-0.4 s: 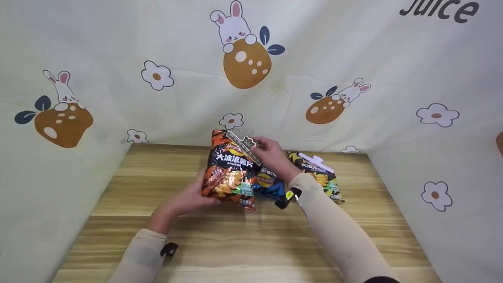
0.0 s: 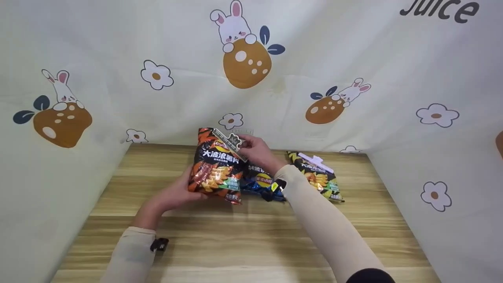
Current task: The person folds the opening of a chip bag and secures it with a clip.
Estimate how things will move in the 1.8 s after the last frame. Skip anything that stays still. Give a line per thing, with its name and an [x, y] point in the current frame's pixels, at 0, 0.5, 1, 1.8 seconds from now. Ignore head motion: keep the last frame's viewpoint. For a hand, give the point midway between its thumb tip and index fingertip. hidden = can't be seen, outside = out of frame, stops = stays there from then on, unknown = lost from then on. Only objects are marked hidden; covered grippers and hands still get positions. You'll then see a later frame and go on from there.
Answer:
orange and black chip bag: [217, 166] [208, 160] [201, 158] [198, 168]
black and white bag clip: [230, 144] [220, 137] [213, 135] [208, 145]
left hand: [200, 181] [192, 177] [184, 175] [184, 183]
right hand: [234, 146] [225, 141] [218, 138] [212, 151]

